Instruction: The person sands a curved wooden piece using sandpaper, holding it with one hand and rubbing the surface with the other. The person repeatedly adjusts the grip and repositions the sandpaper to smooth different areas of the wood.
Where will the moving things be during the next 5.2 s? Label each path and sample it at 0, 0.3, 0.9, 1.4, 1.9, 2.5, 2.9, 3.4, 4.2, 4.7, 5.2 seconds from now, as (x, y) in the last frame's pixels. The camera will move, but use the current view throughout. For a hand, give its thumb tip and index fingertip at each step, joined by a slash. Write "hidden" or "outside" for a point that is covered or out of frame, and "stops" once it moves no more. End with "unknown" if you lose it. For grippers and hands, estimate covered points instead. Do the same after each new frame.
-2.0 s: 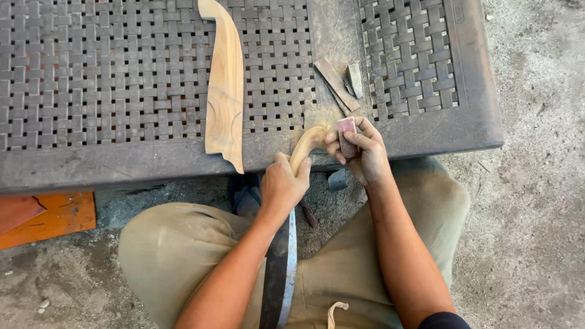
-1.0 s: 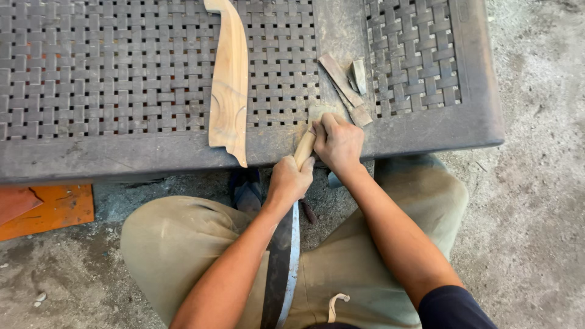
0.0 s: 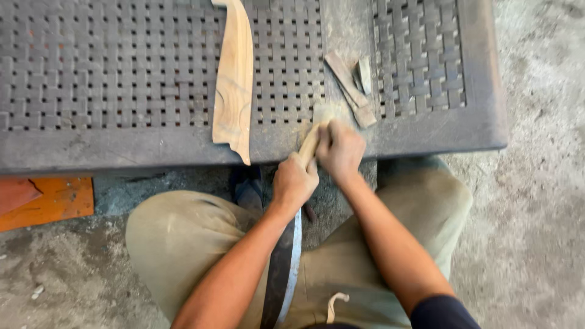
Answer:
small folded reddish sandpaper: (324, 130) (328, 120) (327, 118) (370, 114) (352, 127) (316, 144) (313, 149) (318, 130) (315, 134) (318, 127) (316, 135)
left hand: (313, 162)/(300, 168) (313, 161)/(299, 168) (313, 161)/(299, 168) (322, 163)/(317, 171) (310, 151)/(312, 171) (303, 146)/(311, 170) (304, 146)/(310, 171) (305, 145)/(310, 174) (305, 145)/(309, 170) (306, 144)/(309, 167) (309, 146)/(305, 163)
right hand: (322, 130)/(331, 140) (323, 125)/(333, 136) (323, 128)/(332, 136) (374, 106)/(373, 112) (353, 124)/(361, 120) (320, 161)/(318, 136) (319, 156)/(318, 134) (320, 154)/(321, 134) (320, 146)/(317, 128) (323, 144)/(320, 125) (325, 147)/(321, 127)

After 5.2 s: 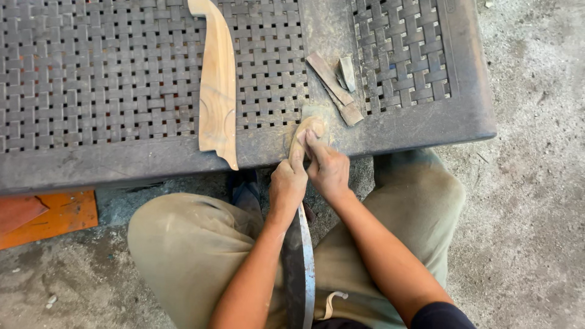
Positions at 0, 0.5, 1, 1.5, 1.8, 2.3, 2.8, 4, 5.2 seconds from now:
machete with curved wooden handle: (298, 221) (288, 220) (289, 221) (286, 223) (287, 225) (287, 223) (288, 225) (281, 229) (284, 221)
small folded reddish sandpaper: (304, 138) (309, 138) (306, 126) (306, 144) (311, 145) (304, 123) (307, 135) (378, 139) (320, 139)
left hand: (299, 149)/(298, 166) (301, 147)/(293, 163) (297, 150)/(290, 167) (298, 149)/(291, 168) (298, 149)/(291, 169) (296, 150)/(288, 169) (297, 150)/(288, 169) (317, 171)/(314, 180) (311, 176)/(308, 169)
right hand: (315, 149)/(309, 129) (316, 149)/(313, 128) (316, 149)/(310, 131) (310, 142)/(308, 124) (315, 154)/(310, 134) (314, 142)/(310, 123) (314, 147)/(311, 130) (391, 139)/(383, 128) (326, 129)/(325, 126)

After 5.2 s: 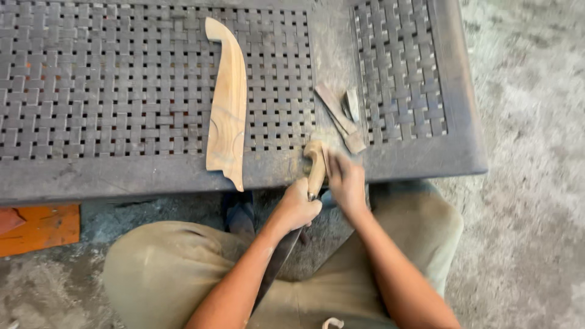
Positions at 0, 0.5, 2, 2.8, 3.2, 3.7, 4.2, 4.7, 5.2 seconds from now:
machete with curved wooden handle: (288, 241) (292, 245) (280, 226) (282, 220) (293, 239) (288, 257) (287, 259) (290, 260) (287, 265)
small folded reddish sandpaper: (326, 162) (341, 147) (372, 131) (377, 132) (361, 142) (308, 157) (311, 174) (304, 157) (310, 165)
left hand: (316, 197)/(313, 190) (316, 202)/(307, 190) (302, 169)/(292, 164) (303, 166)/(292, 165) (318, 185)/(304, 182) (312, 200)/(308, 196) (311, 198)/(303, 185) stops
right hand: (332, 152)/(331, 150) (355, 153)/(348, 143) (384, 126)/(375, 122) (389, 126)/(379, 123) (370, 145)/(364, 135) (323, 166)/(309, 155) (327, 172)/(314, 162) (315, 170)/(308, 164) (332, 166)/(318, 158)

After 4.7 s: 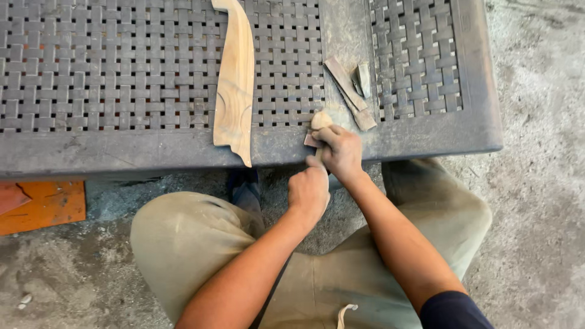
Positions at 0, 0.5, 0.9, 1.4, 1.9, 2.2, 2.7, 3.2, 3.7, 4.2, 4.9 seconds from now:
machete with curved wooden handle: (296, 244) (293, 248) (293, 249) (303, 226) (315, 222) (317, 221) (309, 229) (292, 230) stops
small folded reddish sandpaper: (313, 141) (319, 149) (317, 145) (348, 141) (354, 126) (365, 122) (348, 155) (319, 164) (322, 151) (332, 144) (324, 169)
left hand: (316, 183)/(311, 173) (316, 185)/(311, 172) (319, 192)/(312, 173) (335, 178)/(321, 181) (333, 175)/(315, 164) (392, 201)/(388, 204) (338, 185)/(317, 181) (320, 194)/(315, 192) (321, 195)/(318, 196) (323, 194)/(320, 193) (324, 191)/(324, 188)
right hand: (323, 155)/(317, 148) (341, 151)/(328, 142) (329, 146)/(318, 141) (361, 138)/(349, 134) (358, 130)/(355, 120) (366, 117)/(364, 110) (351, 158)/(348, 147) (324, 164)/(321, 159) (326, 158)/(327, 157) (338, 161)/(331, 155) (335, 166)/(325, 158)

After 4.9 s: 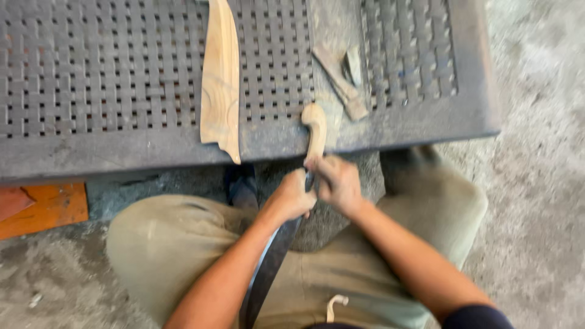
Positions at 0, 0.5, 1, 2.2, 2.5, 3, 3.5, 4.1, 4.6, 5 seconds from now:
machete with curved wooden handle: (287, 228) (287, 228) (282, 229) (285, 223) (287, 234) (286, 244) (287, 228) (289, 232) stops
small folded reddish sandpaper: (314, 164) (320, 140) (318, 143) (317, 134) (316, 137) (316, 143) (319, 144) (305, 156) (315, 135) (307, 151)
left hand: (315, 187)/(315, 184) (314, 192)/(310, 189) (315, 191)/(311, 194) (314, 184)/(312, 188) (303, 192)/(299, 182) (305, 190)/(298, 180) (315, 181)/(307, 193) (307, 176)/(294, 177) stops
right hand: (325, 161)/(314, 153) (320, 154)/(324, 156) (320, 154)/(315, 150) (319, 149)/(316, 151) (317, 151)/(320, 153) (317, 154)/(318, 157) (322, 143)/(331, 149) (315, 144)/(318, 148) (316, 147)/(320, 153) (318, 149)/(317, 151)

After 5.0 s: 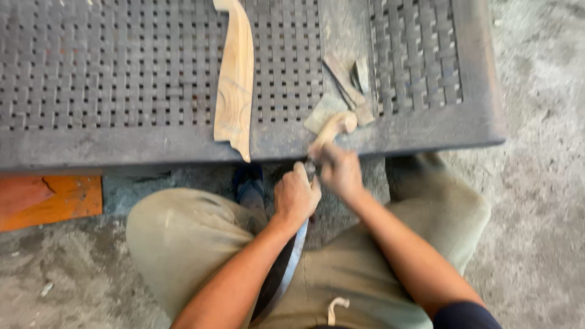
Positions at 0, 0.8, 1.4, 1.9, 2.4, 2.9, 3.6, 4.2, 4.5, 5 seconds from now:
small folded reddish sandpaper: (317, 153) (329, 135) (315, 150) (329, 129) (322, 143) (312, 160) (344, 128) (354, 119) (358, 110) (316, 152)
left hand: (316, 177)/(303, 177) (315, 174)/(302, 174) (316, 178)/(302, 173) (323, 177)/(305, 179) (321, 172)/(317, 178) (320, 170)/(312, 172) (323, 172)/(314, 179) (324, 171)/(316, 180) (325, 171)/(316, 178) (323, 170)/(311, 170)
right hand: (328, 151)/(327, 152) (328, 141)/(328, 145) (327, 142)/(325, 145) (331, 135)/(340, 145) (326, 143)/(327, 146) (325, 147)/(321, 146) (338, 135)/(337, 139) (348, 127)/(347, 128) (351, 121)/(350, 122) (326, 140)/(324, 140)

